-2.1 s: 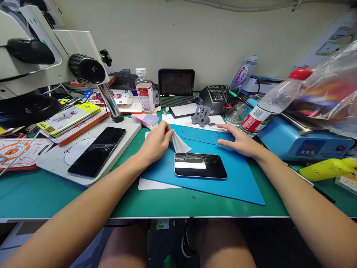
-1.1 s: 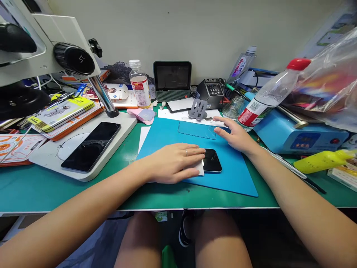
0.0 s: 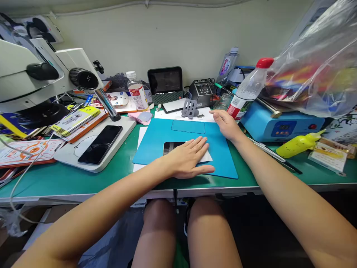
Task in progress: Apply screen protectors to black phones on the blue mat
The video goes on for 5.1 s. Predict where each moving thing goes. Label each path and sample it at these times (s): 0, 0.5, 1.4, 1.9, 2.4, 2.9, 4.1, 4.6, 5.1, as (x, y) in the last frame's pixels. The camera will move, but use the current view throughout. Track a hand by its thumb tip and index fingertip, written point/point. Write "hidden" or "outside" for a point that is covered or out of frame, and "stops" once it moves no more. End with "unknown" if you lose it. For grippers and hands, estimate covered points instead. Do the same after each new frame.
white cleaning wipe: (202, 154) (174, 152) (192, 148) (194, 146) (185, 149) (176, 144) (173, 148) (200, 148) (178, 147)
left hand: (214, 170)/(208, 145) (187, 164)/(176, 143) (213, 155)/(191, 138) (213, 152)/(192, 137) (192, 170)/(193, 142) (175, 151)/(180, 145) (164, 171)/(183, 148) (198, 173)/(209, 151) (177, 173)/(190, 148)
right hand: (214, 113)/(207, 112) (214, 112)/(206, 113) (225, 107)/(205, 113) (225, 107)/(204, 113) (200, 120)/(196, 117) (194, 150)/(189, 139) (212, 123)/(191, 123) (199, 126)/(193, 128) (198, 125)/(192, 126)

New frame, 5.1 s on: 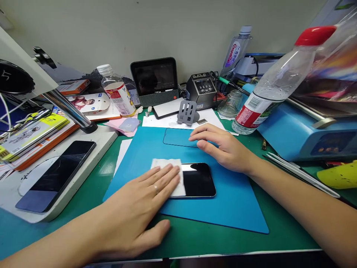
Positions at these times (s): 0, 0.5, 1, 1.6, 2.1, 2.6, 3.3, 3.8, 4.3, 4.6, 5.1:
white cleaning wipe: (169, 176) (163, 178) (200, 175) (205, 178) (203, 187) (169, 183) (157, 177) (157, 179) (153, 180) (151, 187) (155, 189)
left hand: (166, 224)/(187, 181) (162, 227)/(179, 183) (204, 231)/(209, 180) (214, 242)/(220, 185) (210, 254)/(219, 189) (171, 242)/(186, 181) (152, 185)/(165, 172) (146, 172)/(152, 176) (141, 176)/(147, 173) (144, 184)/(152, 173) (150, 188)/(160, 177)
right hand: (198, 143)/(189, 143) (198, 142)/(188, 143) (201, 140)/(189, 142) (207, 134)/(193, 138) (209, 128)/(196, 134) (198, 134)/(193, 128) (171, 164)/(163, 165) (168, 205)/(160, 191) (168, 226)/(145, 178) (171, 250)/(143, 190) (165, 206)/(154, 187)

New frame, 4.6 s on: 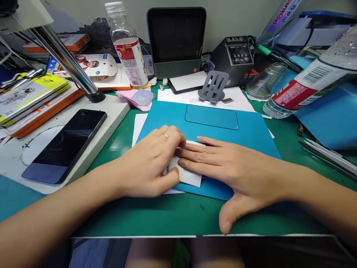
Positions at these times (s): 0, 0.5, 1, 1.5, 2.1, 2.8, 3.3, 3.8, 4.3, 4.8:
white cleaning wipe: (185, 167) (192, 170) (198, 164) (211, 163) (208, 171) (237, 170) (252, 162) (254, 171) (227, 171) (209, 165)
left hand: (174, 163)/(184, 152) (183, 169)/(195, 157) (192, 169)/(204, 154) (224, 216)/(229, 161) (227, 224)/(224, 170) (258, 216)/(250, 162) (279, 196)/(259, 155) (296, 228)/(258, 159) (255, 208)/(233, 158) (229, 196)/(214, 154)
right hand: (219, 235)/(177, 170) (212, 189)/(194, 168) (219, 153)/(203, 156) (225, 128)/(214, 132) (239, 122)/(230, 130) (243, 104)/(230, 114) (244, 105)/(229, 115) (243, 104)/(230, 116) (246, 103)/(232, 116) (247, 102)/(234, 115)

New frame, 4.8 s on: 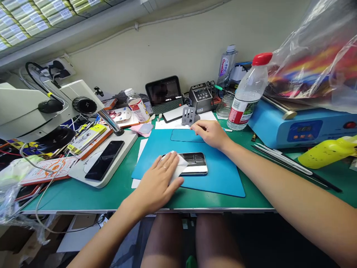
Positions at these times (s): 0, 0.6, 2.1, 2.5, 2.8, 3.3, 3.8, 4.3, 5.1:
white cleaning wipe: (176, 165) (191, 165) (194, 160) (199, 162) (193, 174) (192, 169) (172, 167) (190, 164) (192, 161)
left hand: (185, 180)/(182, 158) (206, 183)/(193, 156) (226, 180)/(200, 153) (225, 183)/(206, 155) (221, 202)/(204, 165) (214, 193)/(199, 160) (189, 186)/(180, 157) (211, 192)/(195, 156) (218, 179)/(202, 154)

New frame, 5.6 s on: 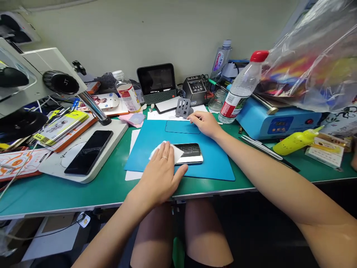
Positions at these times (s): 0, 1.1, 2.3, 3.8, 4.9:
white cleaning wipe: (167, 153) (164, 154) (157, 141) (171, 159) (165, 162)
left hand: (186, 166)/(173, 147) (160, 154)/(166, 153) (153, 143)/(156, 142) (164, 172)/(173, 160) (158, 180)/(168, 163)
right hand: (190, 116)/(188, 122) (182, 130)/(181, 117) (182, 128)/(181, 116) (183, 125)/(181, 116) (185, 122)/(184, 114)

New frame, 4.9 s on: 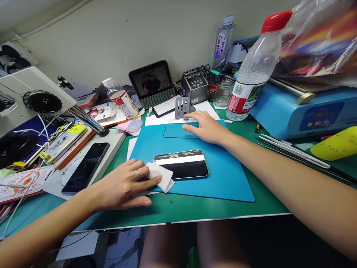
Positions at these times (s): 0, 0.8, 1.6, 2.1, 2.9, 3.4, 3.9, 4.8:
white cleaning wipe: (160, 177) (179, 173) (203, 164) (158, 165) (160, 162) (147, 144) hidden hidden
left hand: (151, 201)/(163, 179) (173, 201)/(180, 173) (213, 222)/(216, 162) (167, 196)/(170, 158) (161, 180)/(173, 156) (144, 143)/(151, 141) (147, 142)/(148, 145) (156, 137)/(149, 139)
right hand: (183, 126)/(182, 116) (183, 126)/(182, 116) (183, 127)/(183, 116) (183, 126)/(183, 116) (182, 124)/(182, 116) (180, 127)/(178, 118) (183, 135)/(182, 119) (177, 133)/(175, 121)

